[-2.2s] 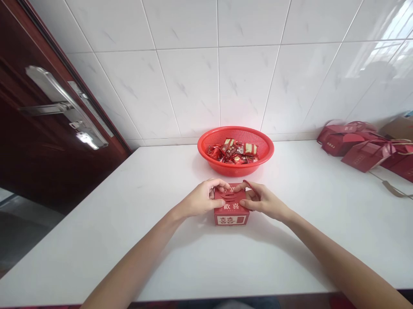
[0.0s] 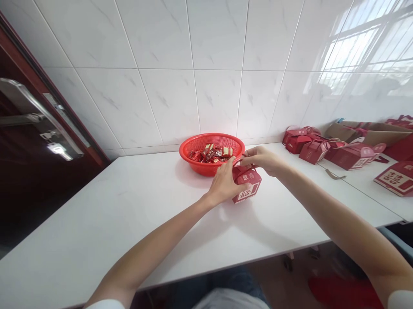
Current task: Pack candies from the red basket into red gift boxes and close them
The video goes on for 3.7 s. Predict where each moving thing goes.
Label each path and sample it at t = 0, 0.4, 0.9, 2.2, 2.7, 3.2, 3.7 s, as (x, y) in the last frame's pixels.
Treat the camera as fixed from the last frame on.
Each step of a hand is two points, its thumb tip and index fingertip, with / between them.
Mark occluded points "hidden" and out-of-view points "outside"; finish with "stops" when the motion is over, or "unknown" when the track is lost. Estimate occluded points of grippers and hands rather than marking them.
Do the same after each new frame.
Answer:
red gift box with cord handles: (247, 184) (247, 189) (249, 185) hidden hidden (294, 158) (294, 158)
left hand: (251, 186)/(235, 156) (252, 191)/(240, 166) (252, 188)/(241, 172) (224, 195)/(209, 203) (225, 197)/(210, 204) (223, 194)/(217, 202) (219, 192)/(227, 187)
right hand: (241, 165)/(249, 165) (250, 167)/(246, 168) (248, 163)/(247, 161) unknown

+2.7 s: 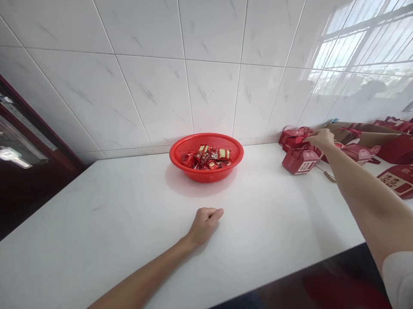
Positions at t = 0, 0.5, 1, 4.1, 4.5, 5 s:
left hand: (223, 210)/(206, 219) (221, 207)/(214, 216) (217, 207)/(225, 198) unknown

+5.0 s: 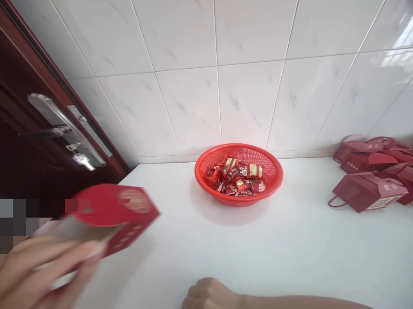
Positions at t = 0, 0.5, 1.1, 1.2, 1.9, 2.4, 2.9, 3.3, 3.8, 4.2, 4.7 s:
open red gift box: hidden (228, 226) (229, 239) (229, 238) (220, 251) (227, 255) (229, 259) (227, 254) (215, 243) (216, 248) (207, 252)

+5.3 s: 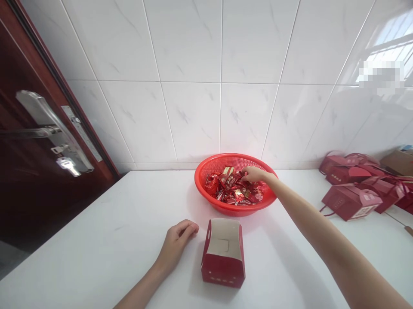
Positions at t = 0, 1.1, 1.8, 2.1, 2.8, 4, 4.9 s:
dark red candy packet with white heart label: hidden (227, 181) (199, 223) (196, 228) (199, 230) (202, 237) hidden
red patterned candy packet with gold edges: hidden hidden hidden hidden (235, 172) (205, 218) (205, 218)
left hand: (196, 224)/(194, 237) (198, 223)/(199, 232) (196, 218)/(197, 222) (196, 217)/(197, 223) (197, 215)/(201, 217) (199, 217)/(204, 222) (200, 217)/(205, 217)
right hand: (242, 182)/(242, 181) (229, 176)/(225, 174) (219, 200)/(201, 195) (239, 192)/(231, 178) (231, 169)/(239, 174) (232, 186)/(231, 183) (215, 184)/(219, 185)

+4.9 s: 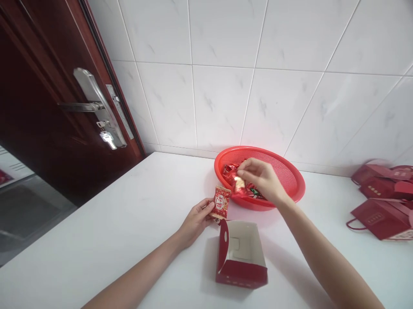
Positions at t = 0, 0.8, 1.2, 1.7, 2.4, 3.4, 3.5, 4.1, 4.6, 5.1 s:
shiny red candy packet with gold picture: (239, 186) (215, 209) (216, 209) (216, 209) stops
left hand: (216, 202)/(220, 203) (219, 206)/(222, 200) (219, 207)/(222, 200) (219, 208)/(222, 200) (219, 210)/(223, 204) stops
right hand: (236, 173)/(239, 174) (231, 176)/(231, 179) (250, 193)/(244, 187) (243, 171)/(240, 169) (256, 177)/(251, 177) (248, 200)/(237, 178) (249, 200)/(236, 182) (251, 179)/(248, 176) (251, 169)/(247, 170) (242, 194)/(238, 176)

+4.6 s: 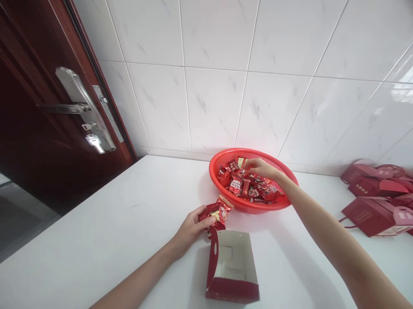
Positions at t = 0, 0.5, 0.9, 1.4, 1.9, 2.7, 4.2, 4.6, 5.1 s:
dark red candy packet with white heart label: hidden hidden hidden hidden hidden hidden hidden (181, 282) (187, 295)
red patterned candy packet with gold edges: (223, 208) (224, 209) (223, 209) (223, 210) (223, 209) (215, 207) (244, 209) (235, 236) (226, 231)
shiny red candy packet with gold picture: (213, 216) (214, 216) (213, 217) (212, 216) (212, 217) (206, 215) (186, 232) (201, 298) (207, 304)
left hand: (217, 216)/(220, 210) (217, 217)/(219, 211) (218, 218)/(219, 213) (218, 219)/(219, 213) (218, 218)/(219, 213) (210, 216)/(212, 205) (184, 230)/(187, 220) (195, 304)/(194, 293) outside/(204, 306)
right hand: (247, 172)/(242, 173) (238, 196)/(234, 179) (238, 197)/(236, 187) (243, 184)/(240, 182) (248, 160)/(241, 163) (221, 199)/(225, 196) (253, 200)/(264, 211) (239, 222)/(257, 234) (231, 219)/(243, 229)

